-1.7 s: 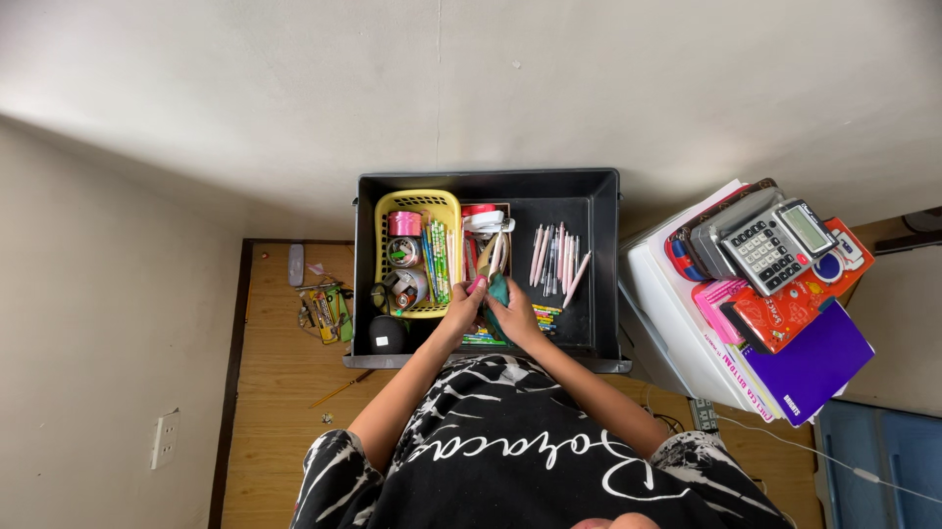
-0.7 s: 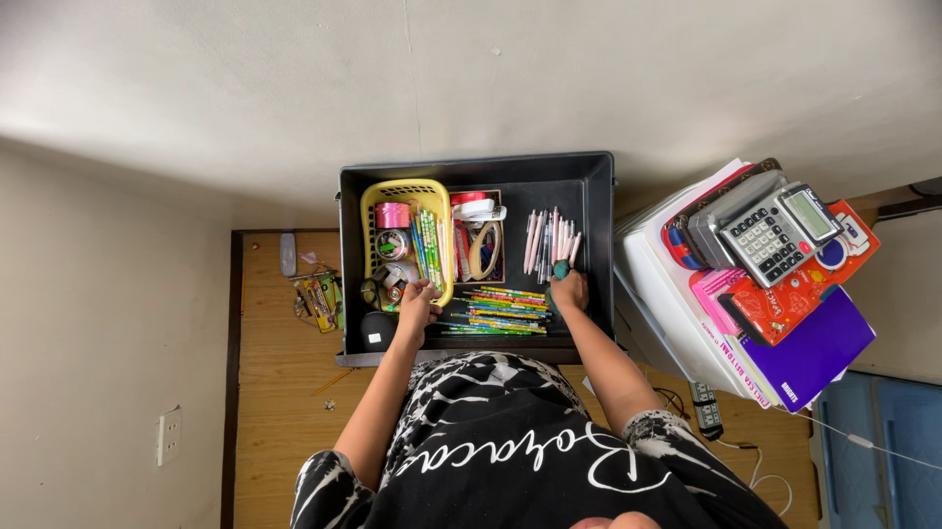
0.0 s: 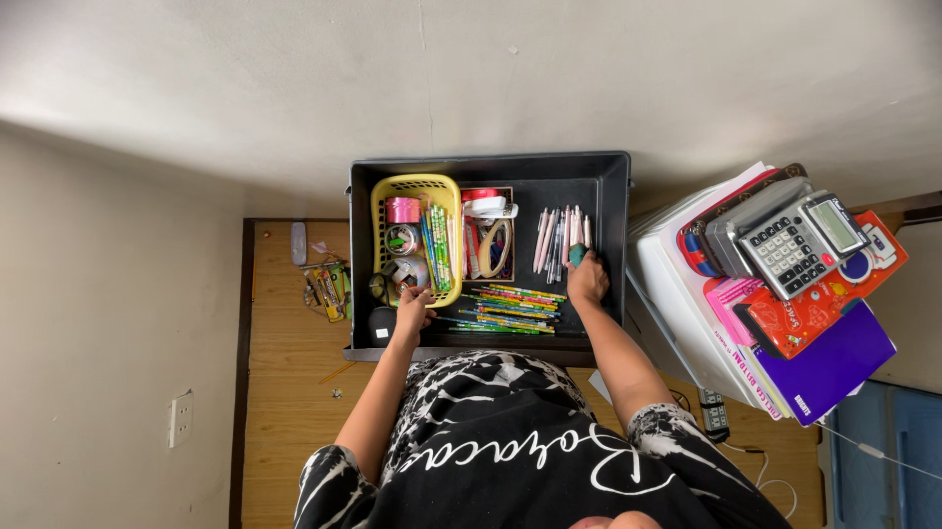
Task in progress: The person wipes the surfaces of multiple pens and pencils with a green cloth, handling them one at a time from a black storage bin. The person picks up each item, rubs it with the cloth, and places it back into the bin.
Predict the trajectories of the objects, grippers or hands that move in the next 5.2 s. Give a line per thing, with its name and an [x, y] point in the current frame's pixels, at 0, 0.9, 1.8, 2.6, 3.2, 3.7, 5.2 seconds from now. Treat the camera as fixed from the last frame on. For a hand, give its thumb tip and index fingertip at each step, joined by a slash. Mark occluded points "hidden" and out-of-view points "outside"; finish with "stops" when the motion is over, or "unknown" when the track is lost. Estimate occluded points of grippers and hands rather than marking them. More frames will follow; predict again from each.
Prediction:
green cloth: [575, 257] [592, 254] [585, 265] [585, 264] [583, 264] [583, 264] [514, 240]
bunch of pale pink pens: [455, 240] [455, 240] [455, 240] [451, 236] [449, 235] [448, 239] [488, 248]
left hand: [428, 288]/[426, 286] [450, 256]/[456, 252] [458, 239]/[459, 234] [455, 245]/[456, 238] [454, 248]/[453, 240] [450, 249]/[449, 246] [491, 278]/[485, 274]
right hand: [567, 260]/[587, 255] [585, 261]/[599, 257] [583, 275]/[594, 265] [583, 274]/[594, 265] [581, 276]/[593, 264] [580, 274]/[593, 265] [502, 237]/[513, 238]

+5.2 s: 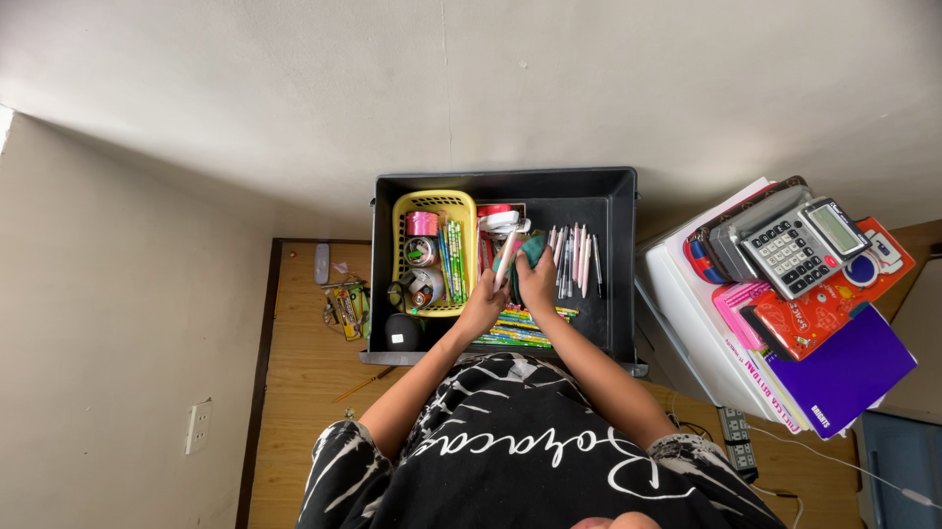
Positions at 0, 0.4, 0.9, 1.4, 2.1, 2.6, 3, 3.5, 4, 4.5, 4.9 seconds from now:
green cloth: [530, 253] [543, 245] [522, 260] [522, 263] [540, 250] [536, 255] [519, 257] [535, 245] [528, 250] [511, 259] [526, 254]
bunch of pale pink pens: [505, 260] [506, 265] [492, 257] [503, 260] [513, 261] [508, 258] [505, 266] [513, 278] [508, 279] [505, 266] [511, 278]
left hand: [508, 289]/[502, 285] [511, 292]/[509, 289] [505, 282]/[500, 280] [498, 286]/[499, 276] [511, 293]/[506, 285] [501, 287]/[502, 278] [496, 301]/[504, 279] [506, 301]/[508, 283] [507, 300]/[504, 277] [496, 309]/[490, 273] [505, 304]/[507, 289]
right hand: [519, 250]/[529, 251] [539, 236]/[537, 239] [518, 253]/[515, 256] [508, 261]/[517, 259] [540, 239]/[535, 246] [542, 246]/[533, 247] [505, 260]/[516, 257] [533, 235]/[533, 242] [529, 243]/[524, 250] [497, 264]/[509, 255] [520, 249]/[527, 251]

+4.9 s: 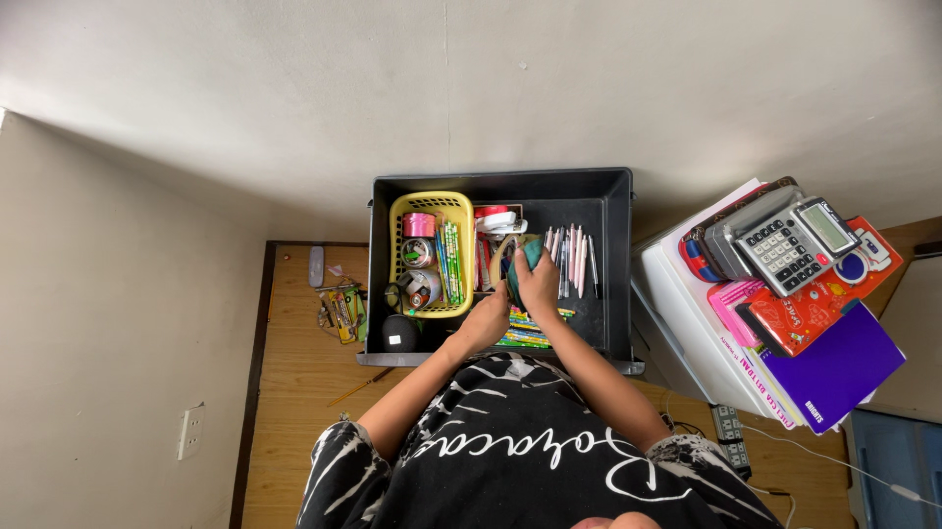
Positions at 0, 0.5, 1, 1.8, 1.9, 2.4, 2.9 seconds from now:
green cloth: [524, 256] [542, 250] [530, 275] [533, 295] [534, 293] [573, 277] [583, 252]
bunch of pale pink pens: [509, 279] [517, 288] [506, 261] [529, 270] [529, 269] [577, 254] [580, 247]
left hand: [504, 306]/[505, 291] [506, 308]/[508, 288] [503, 287]/[503, 281] [519, 325]/[524, 291] [521, 326]/[522, 293] [501, 314]/[496, 289] [471, 305]/[464, 288]
right hand: [518, 251]/[525, 253] [545, 236]/[543, 242] [527, 261]/[521, 268] [521, 286]/[519, 289] [523, 286]/[523, 289] [565, 275]/[576, 278] [574, 261]/[589, 257]

